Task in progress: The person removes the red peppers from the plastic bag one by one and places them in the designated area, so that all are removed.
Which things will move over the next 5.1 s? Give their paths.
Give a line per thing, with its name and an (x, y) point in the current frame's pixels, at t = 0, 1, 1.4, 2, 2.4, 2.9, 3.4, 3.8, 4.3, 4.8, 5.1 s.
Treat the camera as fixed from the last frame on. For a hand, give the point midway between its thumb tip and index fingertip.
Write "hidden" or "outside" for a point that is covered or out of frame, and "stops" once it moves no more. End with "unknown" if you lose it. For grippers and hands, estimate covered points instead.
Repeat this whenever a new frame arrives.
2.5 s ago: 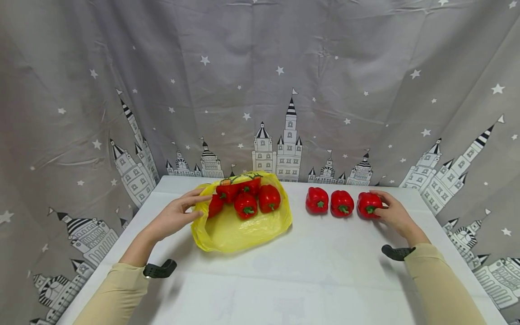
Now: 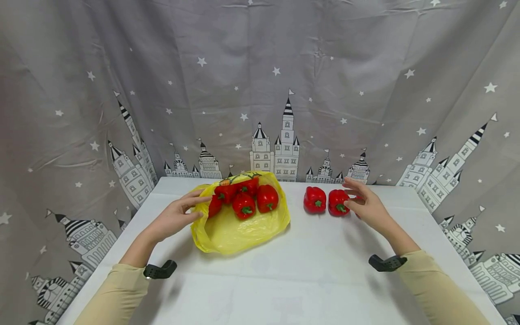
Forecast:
red bell pepper: (244, 206) (244, 206) (244, 206) (244, 206) (244, 206) (245, 206) (243, 208) (237, 216) (233, 220) stops
right hand: (334, 189) (287, 203) (273, 208) (252, 203) (243, 197) (237, 198) (235, 202) (230, 212) (224, 214) stops

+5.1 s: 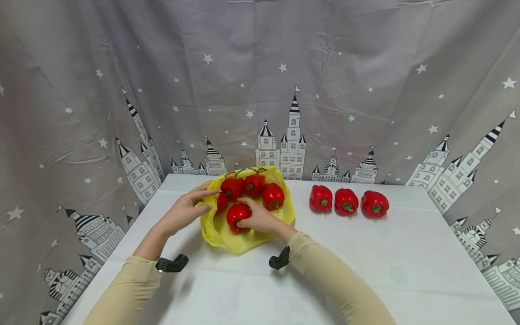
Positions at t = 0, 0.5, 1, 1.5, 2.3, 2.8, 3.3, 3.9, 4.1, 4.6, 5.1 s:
red bell pepper: (239, 218) (239, 218) (245, 213) (274, 212) (341, 207) (372, 206) (400, 206) (412, 206) (411, 207) (405, 208) (404, 209)
right hand: (228, 211) (229, 211) (235, 208) (264, 205) (331, 202) (363, 198) (389, 197) (404, 196) (403, 198) (398, 201) (397, 202)

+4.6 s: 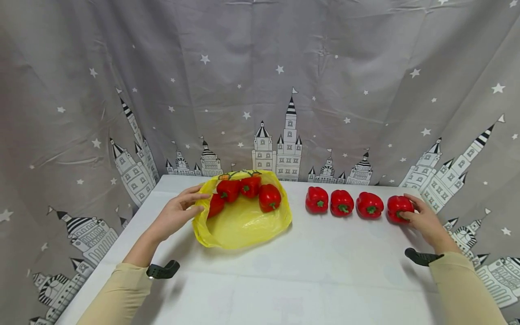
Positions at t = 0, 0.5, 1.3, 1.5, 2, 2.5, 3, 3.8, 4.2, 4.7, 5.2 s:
right hand: (392, 202) (391, 203) (395, 201) (398, 197) (391, 186) (357, 186) (322, 193) (280, 201) (264, 198) (260, 197) (260, 197)

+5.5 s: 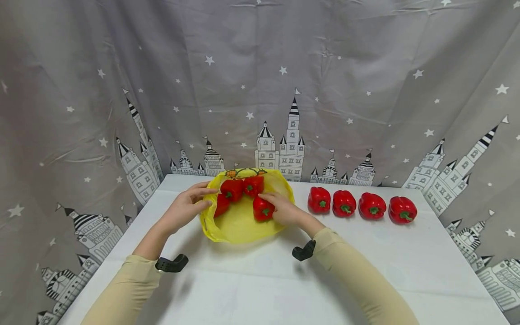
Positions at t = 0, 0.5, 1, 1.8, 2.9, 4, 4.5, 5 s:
red bell pepper: (263, 209) (257, 215) (252, 217) (252, 217) (254, 216) (299, 213) (315, 226) (318, 230)
right hand: (257, 204) (250, 212) (247, 213) (244, 213) (245, 212) (291, 211) (306, 224) (309, 225)

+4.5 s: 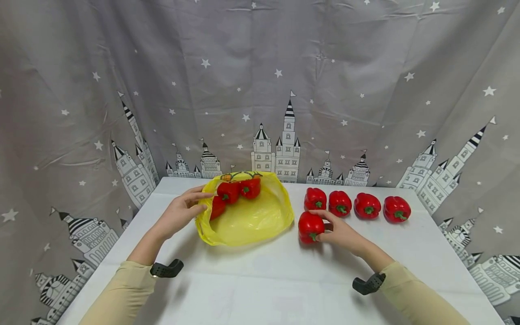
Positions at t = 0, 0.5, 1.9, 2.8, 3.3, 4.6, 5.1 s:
right hand: (302, 224) (305, 226) (308, 228) (320, 223) (308, 211) (231, 205) (239, 194)

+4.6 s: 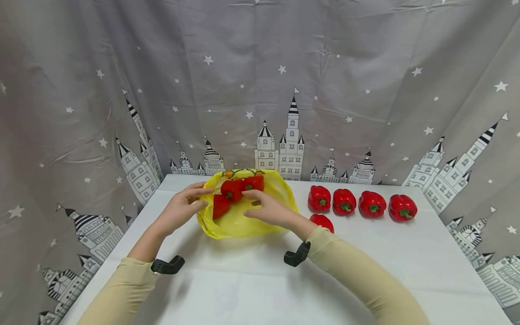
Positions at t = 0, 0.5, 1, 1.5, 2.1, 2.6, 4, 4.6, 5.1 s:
red bell pepper: (253, 184) (253, 184) (253, 185) (252, 185) (252, 188) (252, 200) (251, 217) stops
right hand: (234, 202) (242, 192) (246, 183) (246, 183) (245, 183) (243, 195) (243, 214) stops

